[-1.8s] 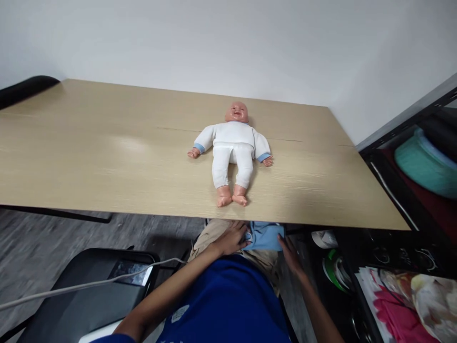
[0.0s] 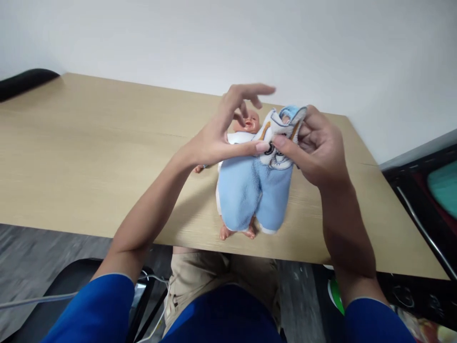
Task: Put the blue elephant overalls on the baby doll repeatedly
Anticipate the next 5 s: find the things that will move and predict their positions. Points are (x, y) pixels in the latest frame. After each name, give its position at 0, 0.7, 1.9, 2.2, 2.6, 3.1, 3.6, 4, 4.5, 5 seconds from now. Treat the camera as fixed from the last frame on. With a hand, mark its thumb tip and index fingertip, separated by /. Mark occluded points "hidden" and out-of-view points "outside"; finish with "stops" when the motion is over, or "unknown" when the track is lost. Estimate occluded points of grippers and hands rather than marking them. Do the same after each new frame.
blue elephant overalls: (258, 173) (257, 152) (252, 167) (248, 165) (255, 179) (252, 222) (239, 216) (239, 198) (234, 216) (234, 213)
left hand: (274, 154)/(266, 115) (263, 110)/(255, 100) unknown
right hand: (270, 141)/(278, 128) (284, 140)/(293, 113) (257, 170)/(243, 152) unknown

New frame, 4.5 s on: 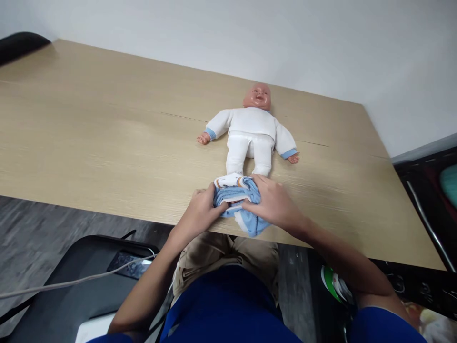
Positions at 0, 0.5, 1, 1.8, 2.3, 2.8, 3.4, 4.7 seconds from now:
blue elephant overalls: (241, 201) (241, 198) (245, 183) (257, 185) (266, 185) (263, 187) (266, 181) (270, 179)
left hand: (227, 201)/(225, 192) (226, 195)/(225, 185) (230, 181)/(231, 170) (264, 169)/(255, 163) (271, 179)/(269, 178) (263, 186)/(266, 183) (266, 188)/(264, 187) (274, 184)/(278, 180)
right hand: (243, 200)/(247, 192) (245, 198)/(239, 178) (250, 183)/(253, 175) (270, 177)/(264, 172) (282, 191)/(274, 187) unknown

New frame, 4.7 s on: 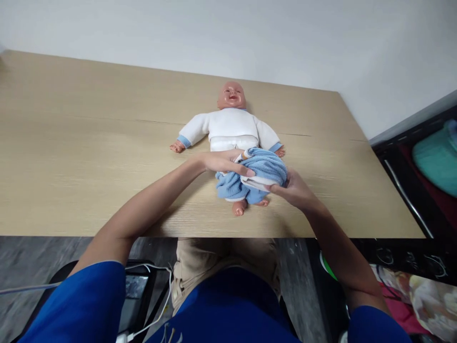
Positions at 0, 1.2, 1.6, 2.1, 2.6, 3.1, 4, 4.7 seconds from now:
blue elephant overalls: (253, 175) (256, 198) (256, 197) (257, 183) (255, 180) (247, 180) (232, 175) (233, 173)
left hand: (256, 181)/(263, 175) (245, 196)/(254, 180) (247, 199)/(256, 182) (255, 191)/(260, 171) (248, 189)/(249, 175) (240, 193)/(233, 171) (212, 171)/(217, 163) (214, 157)/(213, 158)
right hand: (259, 185)/(258, 175) (262, 210)/(261, 203) (260, 206)/(260, 196) (266, 194)/(274, 182) (262, 188)/(264, 180) (262, 185)/(266, 177) (255, 158)/(250, 162) (256, 158)/(258, 164)

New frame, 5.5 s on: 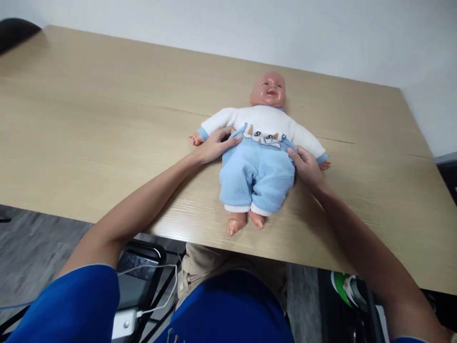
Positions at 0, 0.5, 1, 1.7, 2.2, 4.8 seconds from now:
blue elephant overalls: (258, 168) (258, 170) (261, 165) (259, 165) (255, 172) (261, 157)
left hand: (246, 138)/(234, 145) (231, 146)/(228, 146) (230, 149)/(231, 143) (232, 133)/(233, 138) (238, 141)/(231, 142) unknown
right hand: (285, 149)/(290, 160) (290, 160)/(289, 158) (293, 154)/(290, 157) (292, 150)/(291, 151) (296, 153)/(299, 160) (298, 144)/(290, 159)

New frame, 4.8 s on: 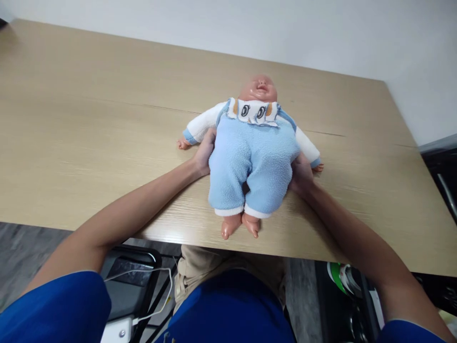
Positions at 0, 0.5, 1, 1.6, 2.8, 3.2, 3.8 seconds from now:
blue elephant overalls: (253, 152) (254, 155) (252, 160) (248, 163) (247, 163) stops
baby doll in white clothes: (254, 138) (255, 139) (253, 143) (250, 147) (254, 152) (251, 151) (246, 149)

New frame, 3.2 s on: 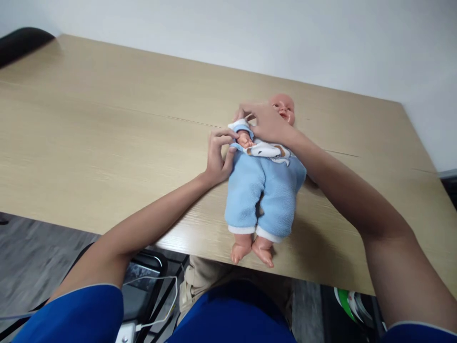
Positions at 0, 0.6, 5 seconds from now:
left hand: (234, 152)/(233, 145) (229, 142)/(229, 140) (250, 138)/(249, 125)

